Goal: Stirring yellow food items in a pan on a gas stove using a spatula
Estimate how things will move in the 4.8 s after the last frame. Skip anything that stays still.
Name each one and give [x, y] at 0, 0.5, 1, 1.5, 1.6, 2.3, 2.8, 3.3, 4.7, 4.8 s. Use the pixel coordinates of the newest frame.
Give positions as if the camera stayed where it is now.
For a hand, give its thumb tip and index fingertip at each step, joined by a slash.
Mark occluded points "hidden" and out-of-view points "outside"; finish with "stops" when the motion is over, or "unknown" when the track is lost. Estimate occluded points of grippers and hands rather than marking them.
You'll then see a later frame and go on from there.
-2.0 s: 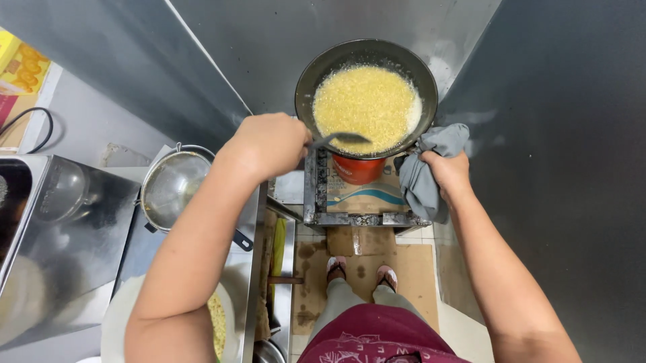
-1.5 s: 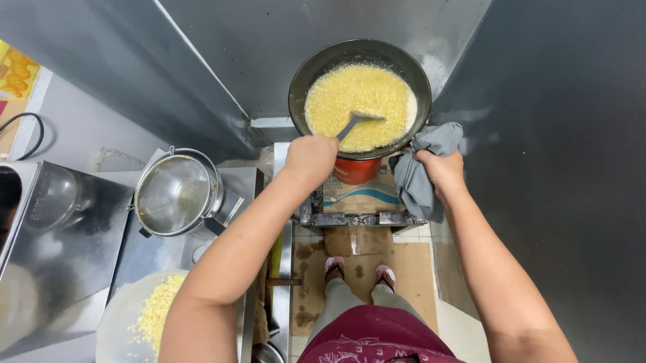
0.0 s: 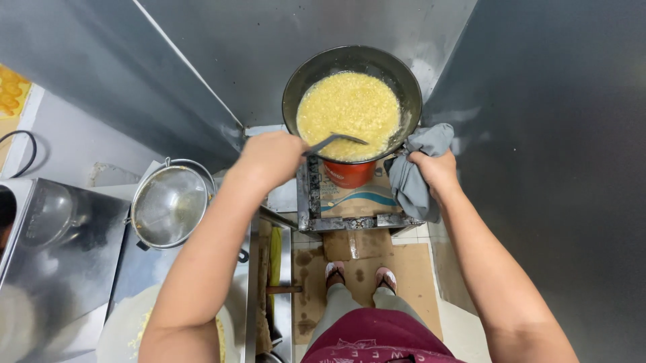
grey slotted spatula: [325, 142] [340, 135] [318, 123] [343, 128] [335, 119] [312, 140] [324, 140] [337, 139] [334, 144] [349, 130]
grey cloth: [413, 168] [413, 159] [407, 161] [408, 159] [409, 157] [397, 158] [402, 163] stops
left hand: [301, 163]/[297, 160] [306, 164]/[313, 157] [295, 143]/[294, 151] [307, 151]/[319, 144] [308, 141]/[309, 141] [294, 160]/[292, 167] [312, 166]/[315, 175] [326, 167]/[328, 169] [333, 176]/[334, 181] [340, 161]/[341, 159]
right hand: [409, 156]/[428, 145] [408, 150]/[423, 142] [407, 152]/[443, 140] [406, 151]/[443, 141] [407, 151]/[443, 141] [395, 150]/[432, 137] [401, 151]/[422, 142] [396, 149]/[416, 141] stops

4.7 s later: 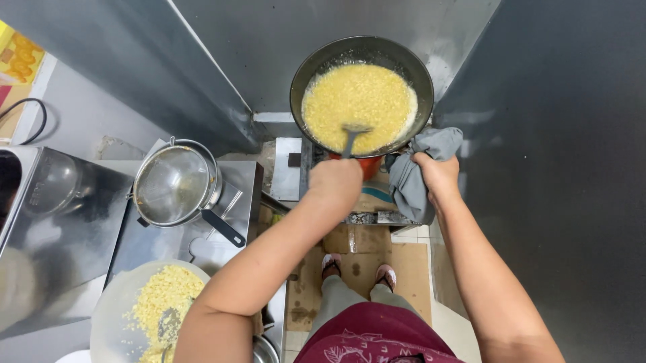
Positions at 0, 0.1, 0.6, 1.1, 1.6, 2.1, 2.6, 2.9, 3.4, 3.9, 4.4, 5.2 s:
grey slotted spatula: [349, 143] [366, 130] [369, 131] [356, 121] [322, 147] [341, 108] [355, 110] [346, 131] [323, 141] [321, 122] [333, 120] [303, 125]
left hand: [345, 176]/[345, 181] [354, 161]/[355, 159] [355, 164]/[356, 160] [343, 148]/[343, 151] [286, 157]/[286, 167] [318, 132]/[321, 138] [337, 135]/[338, 135] [319, 153]/[325, 154] [292, 165]/[298, 156] [301, 157]/[302, 148] [320, 181]/[319, 158] [294, 169]/[292, 153]

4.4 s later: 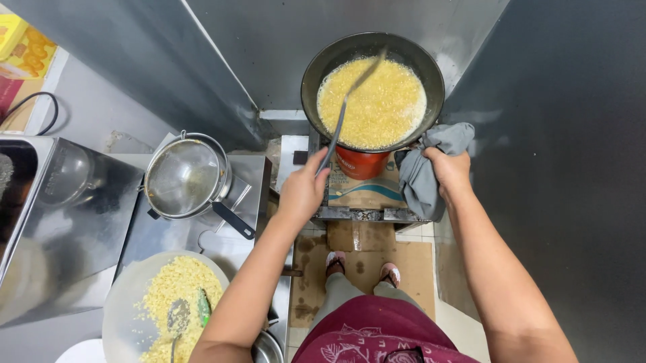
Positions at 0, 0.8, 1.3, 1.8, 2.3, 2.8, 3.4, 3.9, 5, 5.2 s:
grey slotted spatula: [342, 113] [312, 118] [293, 98] [293, 96] [287, 97] [284, 98] [302, 88] [314, 117] [351, 90] [358, 91]
grey cloth: [424, 167] [424, 167] [424, 167] [425, 167] [425, 168] [424, 168] [424, 169] [423, 169] [463, 202] [466, 239]
left hand: [328, 173]/[327, 151] [302, 162]/[300, 146] [285, 143]/[283, 128] [287, 140]/[283, 126] [283, 141]/[280, 127] [283, 141]/[281, 128] [300, 127]/[296, 115] [296, 150]/[298, 140] [336, 115]/[336, 111] [341, 120]/[342, 119]
right hand: [421, 150]/[442, 143] [420, 149]/[442, 143] [420, 148]/[441, 144] [420, 148]/[441, 143] [420, 147]/[441, 143] [419, 147]/[441, 143] [421, 150]/[441, 144] [420, 150]/[442, 143] [455, 174]/[481, 176] [466, 212]/[491, 215]

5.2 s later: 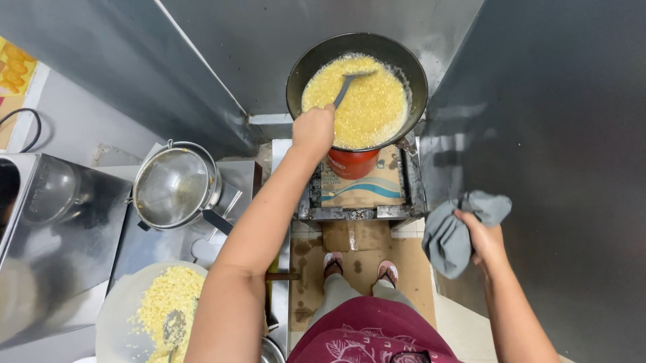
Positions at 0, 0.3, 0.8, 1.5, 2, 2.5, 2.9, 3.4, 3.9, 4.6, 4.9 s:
grey slotted spatula: [342, 91] [346, 117] [313, 135] [336, 116] [329, 98] [314, 134] [308, 143] [313, 109] [333, 136] [324, 113] [323, 117]
grey cloth: [456, 231] [458, 276] [443, 297] [447, 316] [447, 317] [443, 309] [442, 310] [445, 313] [445, 309] [452, 301] [462, 294]
left hand: [327, 121]/[328, 119] [314, 151]/[324, 144] [281, 155]/[279, 159] [316, 139]/[318, 133] [305, 135]/[312, 123] [287, 168]/[293, 163] [270, 168]/[282, 164] [304, 142]/[302, 133] [315, 169]/[317, 159] [316, 169]/[313, 156] [324, 175]/[317, 161]
right hand: [454, 204]/[479, 206] [458, 253]/[466, 250] [442, 277]/[454, 280] [448, 300]/[464, 310] [447, 302]/[463, 315] [443, 292]/[462, 307] [442, 295]/[461, 307] [443, 299]/[460, 314] [444, 295]/[462, 309] [452, 288]/[471, 298] [460, 281]/[481, 287]

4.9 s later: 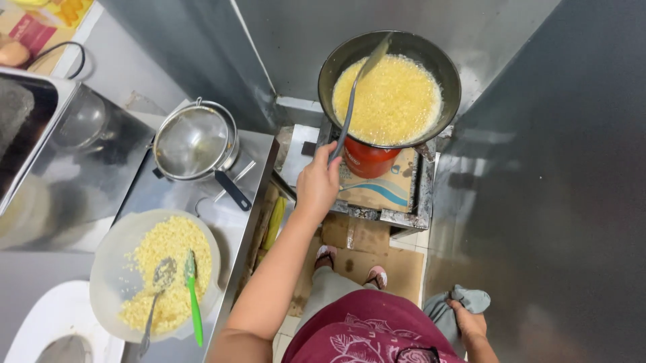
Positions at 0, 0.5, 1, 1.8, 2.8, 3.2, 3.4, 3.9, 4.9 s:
grey slotted spatula: [350, 104] [356, 118] [350, 121] [317, 131] [331, 157] [355, 144] [351, 130] [371, 118] [403, 148]
grey cloth: [446, 313] [452, 302] [444, 306] [401, 301] [355, 254] [382, 239] [411, 224] [441, 187] [433, 165]
left hand: [337, 161]/[334, 146] [348, 169]/[345, 157] [341, 167]/[337, 157] [298, 175]/[301, 172] [326, 219]/[327, 210] [346, 211]/[346, 199] [344, 200]/[344, 186] [359, 182]/[358, 169] [377, 195]/[380, 179]
right hand: [447, 299]/[467, 311] [451, 287]/[466, 290] [444, 291]/[462, 295] [416, 280]/[407, 285] [374, 237]/[345, 234] [380, 226]/[372, 222] [419, 204]/[407, 205] [462, 168]/[447, 173] [429, 145]/[447, 155]

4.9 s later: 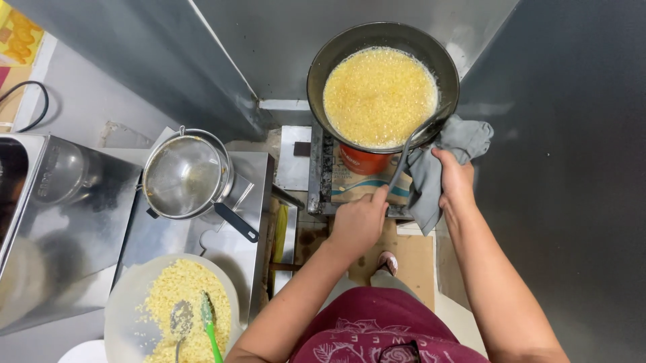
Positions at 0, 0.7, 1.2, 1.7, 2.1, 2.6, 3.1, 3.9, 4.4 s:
grey slotted spatula: [405, 153] [341, 143] [365, 100] [375, 112] [357, 137] [333, 136] [364, 103] [331, 114] [339, 133]
left hand: [385, 206]/[385, 189] [313, 161]/[315, 161] [341, 129]/[344, 125] [350, 139]/[354, 138] [327, 151]/[331, 155] [301, 147]/[304, 144] [340, 127]/[344, 124] [311, 143]/[314, 145] [307, 152]/[311, 148]

